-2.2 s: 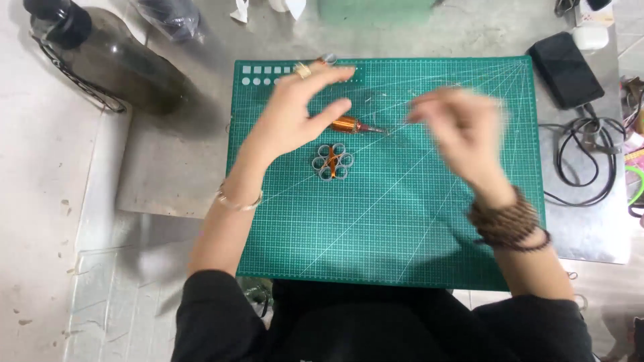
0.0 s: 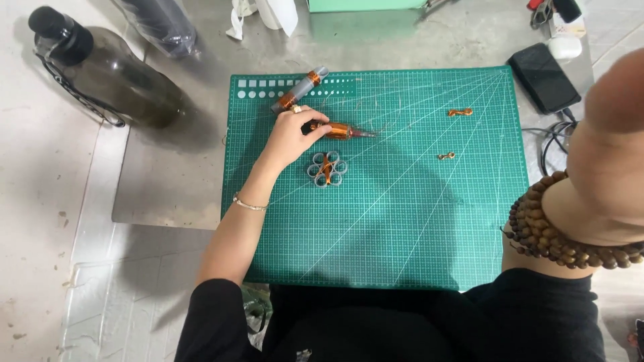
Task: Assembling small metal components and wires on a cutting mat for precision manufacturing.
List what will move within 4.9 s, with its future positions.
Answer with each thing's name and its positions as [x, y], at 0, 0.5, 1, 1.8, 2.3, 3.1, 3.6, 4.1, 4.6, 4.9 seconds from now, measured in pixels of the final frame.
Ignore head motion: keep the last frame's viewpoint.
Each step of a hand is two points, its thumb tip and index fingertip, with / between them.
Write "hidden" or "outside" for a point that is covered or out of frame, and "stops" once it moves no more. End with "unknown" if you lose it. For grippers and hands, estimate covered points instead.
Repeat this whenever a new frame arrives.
thin copper wire strand: [394, 109] [377, 110] [383, 95] [291, 122] [287, 126] [322, 100] [321, 100] [320, 102] [319, 92] hidden
left hand: [330, 129]/[329, 121] [328, 129]/[328, 121] [325, 125]/[325, 121] [240, 85]/[246, 89] [259, 90]/[260, 88] [318, 126]/[318, 123] [318, 126]/[318, 127] [317, 127]/[318, 129] [336, 134]/[329, 129] [336, 133]/[329, 132]
right hand: outside/[642, 113] [604, 144]/[601, 101] [539, 85]/[484, 65] [358, 139]/[366, 126] [384, 113]/[390, 112] [364, 129]/[358, 123] [363, 129]/[356, 125] [365, 126]/[357, 124] [362, 128]/[356, 125] [359, 131]/[357, 125]

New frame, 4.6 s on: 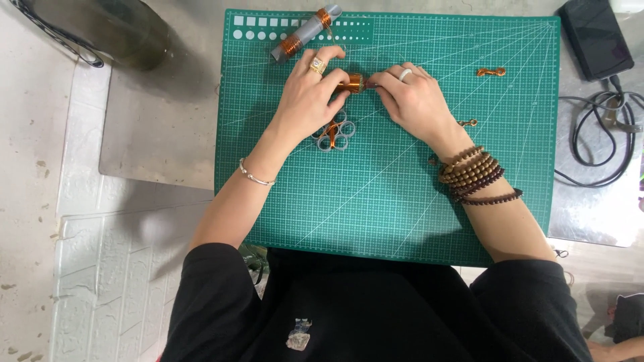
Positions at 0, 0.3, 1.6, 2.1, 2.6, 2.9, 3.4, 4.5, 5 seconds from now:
copper-wound motor armature: [350, 82] [353, 84] [353, 84] [352, 87] [351, 86] [351, 88] [353, 90] [356, 93] [354, 96]
left hand: [348, 90]/[340, 83] [348, 88]/[341, 87] [347, 91]/[338, 90] [345, 97]/[335, 94] [339, 89]/[332, 89] [336, 93]/[331, 92] [342, 94]/[337, 95] stops
right hand: [379, 85]/[373, 80] [375, 88]/[373, 81] [375, 86]/[374, 81] [373, 88]/[371, 81] [370, 91]/[368, 84] [366, 95]/[364, 87] [360, 105]/[360, 84] [357, 102]/[362, 80] [358, 104]/[358, 79]

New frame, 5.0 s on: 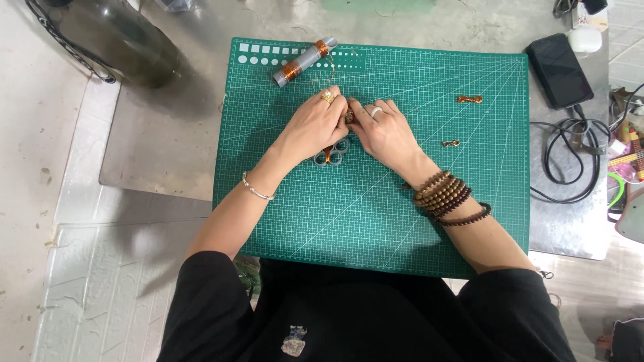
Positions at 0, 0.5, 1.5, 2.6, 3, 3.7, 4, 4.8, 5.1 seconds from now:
copper-wound motor armature: [349, 117] [355, 111] [363, 109] [364, 104] [403, 121] stops
thin copper wire strand: [332, 72] [337, 68] hidden [388, 99] [408, 109] [412, 107] [421, 111] [429, 105] [439, 92]
left hand: [342, 118]/[337, 118] [345, 121]/[341, 123] [352, 114]/[353, 117] [327, 94]/[322, 95] [327, 87]/[313, 89] [329, 84]/[319, 84] [331, 90]/[315, 86] [340, 114]/[311, 110] [325, 85]/[310, 89]
right hand: [352, 125]/[353, 103] [357, 123]/[359, 102] [363, 112]/[361, 115] [402, 95]/[408, 98] [418, 73]/[426, 87] [424, 87]/[456, 112] [448, 101]/[429, 94] [465, 76]/[484, 73] [472, 36]/[488, 61]

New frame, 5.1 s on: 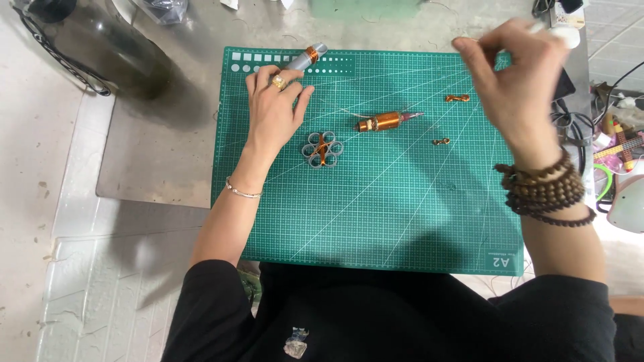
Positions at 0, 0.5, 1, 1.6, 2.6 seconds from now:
thin copper wire strand: [425, 93] [343, 120] [342, 118] [327, 105] [317, 94]
left hand: [315, 91]/[301, 95] [327, 99]/[319, 99] [304, 84]/[297, 87] [295, 79]/[299, 73] [295, 79]/[299, 76]
right hand: [452, 38]/[469, 61] [464, 12]/[513, 65] [469, 9]/[500, 48] [503, 62]/[497, 51] [407, 95]/[405, 92]

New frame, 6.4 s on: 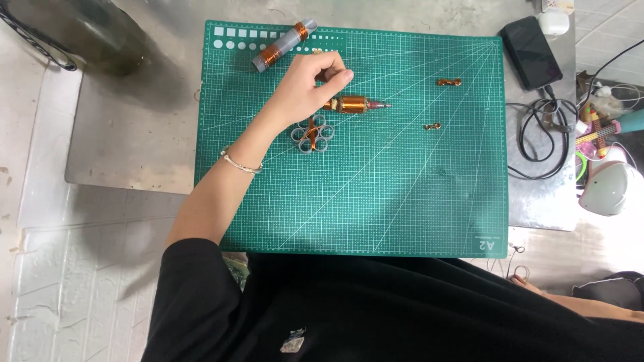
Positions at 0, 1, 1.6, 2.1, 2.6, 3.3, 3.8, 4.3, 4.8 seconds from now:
thin copper wire strand: [350, 85] [259, 72] [291, 91] hidden hidden [298, 104] hidden hidden hidden
white wireless earbud: hidden hidden hidden hidden [536, 55] [522, 56] [519, 57] [522, 55] [524, 54]
left hand: [351, 73]/[335, 88] [145, 42]/[177, 69] [215, 53]/[240, 94] [217, 71]/[241, 107] [247, 93]/[245, 106] [276, 108]/[269, 106] [289, 107]/[285, 80] [310, 108]/[304, 72] [342, 98]/[343, 79]

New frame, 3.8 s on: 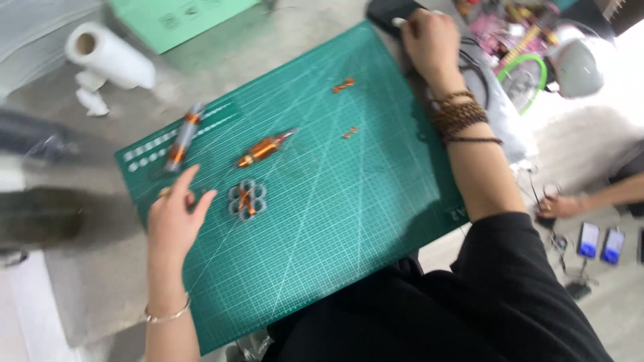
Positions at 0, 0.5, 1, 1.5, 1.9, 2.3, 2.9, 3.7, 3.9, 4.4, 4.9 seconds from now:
thin copper wire strand: hidden hidden hidden [174, 186] [181, 188] [173, 189] [172, 192] [170, 195] [169, 196] [167, 194] [163, 193]
left hand: [211, 193]/[196, 171] [229, 183]/[203, 159] [249, 161]/[242, 143] [244, 159]/[243, 153] [245, 160]/[245, 159] [242, 158]/[242, 160] [245, 158]/[246, 162] [249, 160]/[247, 162] [248, 162]/[246, 163] [255, 165]/[250, 163] [254, 164]/[248, 162]
right hand: [400, 21]/[408, 27] [401, 20]/[408, 22] [313, 26]/[340, 35] [271, 152]/[265, 136] [274, 154]/[268, 138] [275, 153]/[269, 139] [275, 154]/[269, 141] [265, 152]/[272, 150] [268, 154]/[271, 149] [277, 154]/[276, 149] [275, 146]/[272, 147]

